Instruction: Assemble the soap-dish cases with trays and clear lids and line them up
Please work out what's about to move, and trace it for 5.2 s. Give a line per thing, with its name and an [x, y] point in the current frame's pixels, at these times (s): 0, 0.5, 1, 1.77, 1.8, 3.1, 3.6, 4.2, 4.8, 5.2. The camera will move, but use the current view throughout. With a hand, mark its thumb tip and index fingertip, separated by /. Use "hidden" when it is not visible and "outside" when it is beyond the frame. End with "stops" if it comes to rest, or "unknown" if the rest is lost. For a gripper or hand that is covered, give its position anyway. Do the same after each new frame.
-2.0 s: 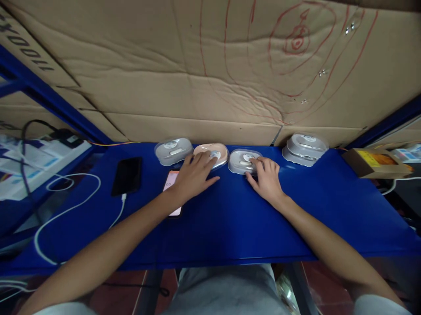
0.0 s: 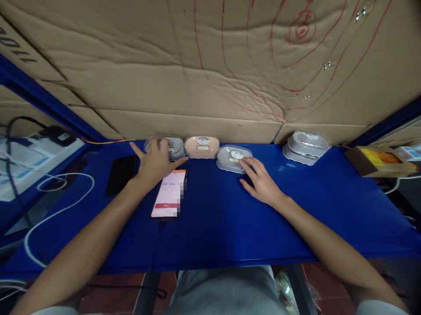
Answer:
grey slotted soap tray: [234, 160] [232, 190] [231, 201] [229, 201] [228, 200] [224, 183] [219, 186] [221, 195] stops
clear lid with sticker: [236, 156] [234, 187] [245, 167] [242, 166] [242, 166] [242, 166] [242, 166] [244, 162] [222, 189] [220, 189]
cream soap-dish base: hidden hidden hidden [227, 224] [227, 225] [211, 197] [211, 200] hidden hidden hidden
left hand: [186, 157]/[172, 144] [212, 193]/[209, 161] [220, 219]/[226, 181] [221, 217]/[221, 185] [221, 216]/[221, 184] [209, 189]/[214, 184] [211, 183]/[218, 181] [208, 180]/[217, 182] [205, 174]/[221, 182] [210, 182]/[218, 183]
right hand: [242, 179]/[237, 160] [232, 208]/[230, 186] [243, 174]/[245, 165] [230, 222]/[232, 208] [231, 220]/[232, 207] [232, 203]/[223, 189] [227, 203]/[218, 193] [243, 176]/[245, 158] [230, 210]/[225, 182] [227, 220]/[221, 184]

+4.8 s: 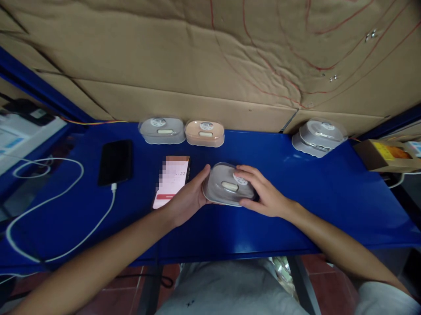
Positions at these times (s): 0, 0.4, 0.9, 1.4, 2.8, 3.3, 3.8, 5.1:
grey slotted soap tray: [229, 186] [227, 185] [226, 185] [227, 190] [227, 184] [239, 165] [244, 158] [248, 141]
clear lid with sticker: [232, 181] [230, 181] [228, 181] [230, 185] [229, 182] [240, 161] [245, 153] [249, 136]
peach slotted soap tray: [205, 134] [205, 134] [205, 134] [205, 134] [205, 134] [205, 134] [205, 134] [211, 148]
clear lid with sticker: [205, 129] [205, 129] [205, 129] [205, 129] [205, 129] [205, 129] [205, 129] [209, 142]
left hand: [213, 165]/[229, 174] [219, 174]/[226, 174] [219, 175]/[225, 171] [218, 172]/[227, 175] [219, 175]/[222, 171] [215, 173]/[216, 158] [213, 175]/[218, 161] [208, 156]/[212, 148]
right hand: [240, 203]/[234, 174] [235, 213]/[231, 176] [236, 207]/[231, 182] [235, 216]/[225, 191] [234, 208]/[237, 167] [241, 186]/[249, 150] [249, 172]/[254, 155] [243, 174]/[242, 158]

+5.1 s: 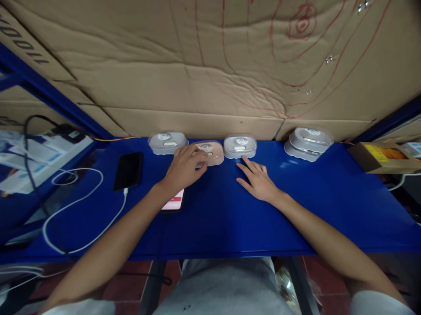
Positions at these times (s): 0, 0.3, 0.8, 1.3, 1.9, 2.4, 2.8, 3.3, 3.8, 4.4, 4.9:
grey slotted soap tray: [240, 148] [240, 148] [240, 148] [240, 148] [240, 148] [240, 148] [240, 148] [240, 148] [245, 152] [249, 154] [227, 171]
clear lid with sticker: [240, 144] [240, 144] [240, 144] [240, 144] [240, 144] [240, 144] [240, 144] [240, 144] [246, 148] [250, 150] [229, 165]
peach slotted soap tray: [208, 155] [221, 178] [218, 194] [214, 207] [218, 189] [218, 178] [216, 180] [221, 193] stops
clear lid with sticker: [207, 151] [220, 173] [213, 169] [217, 172] [207, 155] [207, 155] [207, 155] [209, 163] [215, 162] stops
left hand: [206, 163]/[209, 156] [222, 191]/[226, 179] [212, 177]/[212, 166] [214, 184]/[218, 174] [210, 175]/[214, 172] [227, 223]/[239, 190] [220, 178]/[217, 162] [221, 190]/[223, 175] [224, 190]/[225, 176] [221, 187]/[224, 175] [222, 193]/[208, 151]
right hand: [238, 178]/[237, 164] [233, 194]/[232, 164] [232, 211]/[225, 184] [229, 226]/[221, 208] [233, 204]/[229, 193] [233, 191]/[228, 174] [237, 181]/[232, 166] [247, 167]/[249, 151] [249, 165]/[254, 146] [251, 165]/[259, 143] [243, 187]/[245, 155]

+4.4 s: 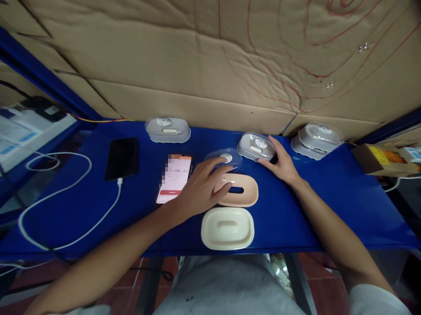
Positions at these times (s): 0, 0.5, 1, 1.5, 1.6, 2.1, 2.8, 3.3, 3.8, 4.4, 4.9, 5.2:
grey slotted soap tray: [256, 149] [239, 166] [230, 166] [236, 175] [241, 172] [273, 170] [271, 179] stops
clear lid with sticker: [257, 144] [241, 159] [265, 148] [262, 147] [262, 147] [262, 147] [262, 147] [262, 147] [262, 147] [260, 149] [260, 154] [260, 154]
cream soap-dish base: hidden hidden hidden [224, 188] [231, 185] [258, 221] [287, 203] [283, 204] [287, 207] stops
peach slotted soap tray: [236, 190] [236, 190] [236, 190] [236, 190] [236, 190] [236, 190] [236, 190] [227, 179] stops
cream soap-dish base: [228, 228] [228, 228] [228, 228] [228, 228] [228, 228] [228, 228] [228, 228] [226, 218] [226, 212] stops
left hand: [229, 182]/[233, 170] [235, 191]/[218, 143] [227, 183]/[214, 144] [238, 197]/[225, 152] [239, 201]/[226, 153] [246, 255]/[266, 200] [248, 246]/[257, 186] [235, 216]/[239, 189] [235, 204]/[235, 174] [232, 191]/[228, 163] [226, 178]/[225, 159] [218, 172]/[215, 179]
right hand: [258, 161]/[267, 137] [254, 184]/[257, 150] [269, 159]/[272, 142] [248, 199]/[239, 172] [254, 195]/[242, 175] [278, 187]/[276, 177] [278, 206]/[264, 194] [281, 194]/[276, 188] [270, 194]/[261, 178] [266, 155]/[257, 150] [271, 162]/[262, 155] [268, 193]/[274, 198]

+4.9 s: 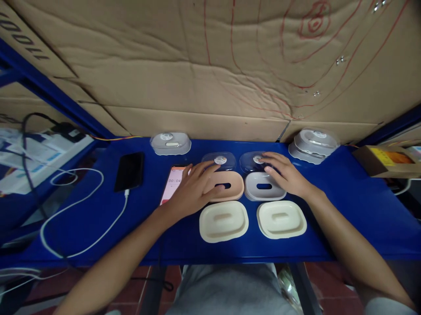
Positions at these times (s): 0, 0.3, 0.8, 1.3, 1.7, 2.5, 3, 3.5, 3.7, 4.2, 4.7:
peach slotted soap tray: [223, 186] [223, 186] [224, 185] [222, 215] [227, 219] [228, 206] [226, 207] [224, 211] [225, 209] [225, 206] [226, 202]
clear lid with sticker: [219, 162] [219, 162] [219, 162] [219, 162] [219, 162] [219, 162] [219, 163] [219, 170] [226, 197] stops
cream soap-dish base: [224, 221] [224, 221] [224, 221] [224, 221] [229, 240] [228, 226] hidden hidden hidden hidden hidden
left hand: [223, 186]/[222, 168] [215, 181]/[213, 188] [225, 212]/[226, 188] [224, 250]/[237, 191] [224, 249]/[247, 205] [224, 228]/[240, 198] [214, 180]/[218, 166] [220, 187]/[217, 165] [229, 219]/[226, 188] [223, 221]/[234, 190] [229, 220]/[231, 187]
right hand: [266, 169]/[258, 163] [261, 200]/[268, 204] [242, 202]/[229, 197] [246, 226]/[231, 227] [241, 237]/[232, 234] [242, 220]/[231, 215] [241, 222]/[229, 217] [240, 225]/[227, 220] [242, 220]/[228, 215] [241, 213]/[227, 199] [243, 209]/[228, 194]

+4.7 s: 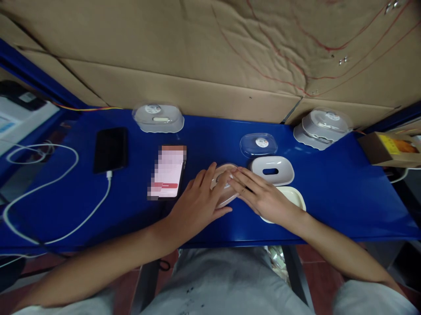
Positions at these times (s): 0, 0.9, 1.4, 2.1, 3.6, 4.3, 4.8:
grey slotted soap tray: [272, 171] [272, 171] [272, 171] [272, 171] [255, 169] [249, 176] [244, 187]
cream soap-dish base: [287, 201] [287, 201] [287, 201] [287, 201] [287, 201] [244, 193] [241, 202]
peach slotted soap tray: [224, 186] [229, 175] [227, 175] [227, 175] [209, 157] stops
clear lid with sticker: [224, 182] [229, 170] [228, 170] [228, 171] [210, 153] stops
left hand: [227, 205]/[231, 171] [224, 192]/[227, 155] [224, 194]/[224, 151] [221, 191]/[226, 153] [240, 251]/[263, 229] [235, 205]/[230, 205] [232, 202]/[240, 181]
right hand: [242, 194]/[227, 179] [243, 189]/[232, 169] [242, 189]/[232, 169] [245, 189]/[234, 171] [263, 185]/[253, 178] [265, 188]/[254, 184] [250, 208]/[244, 201]

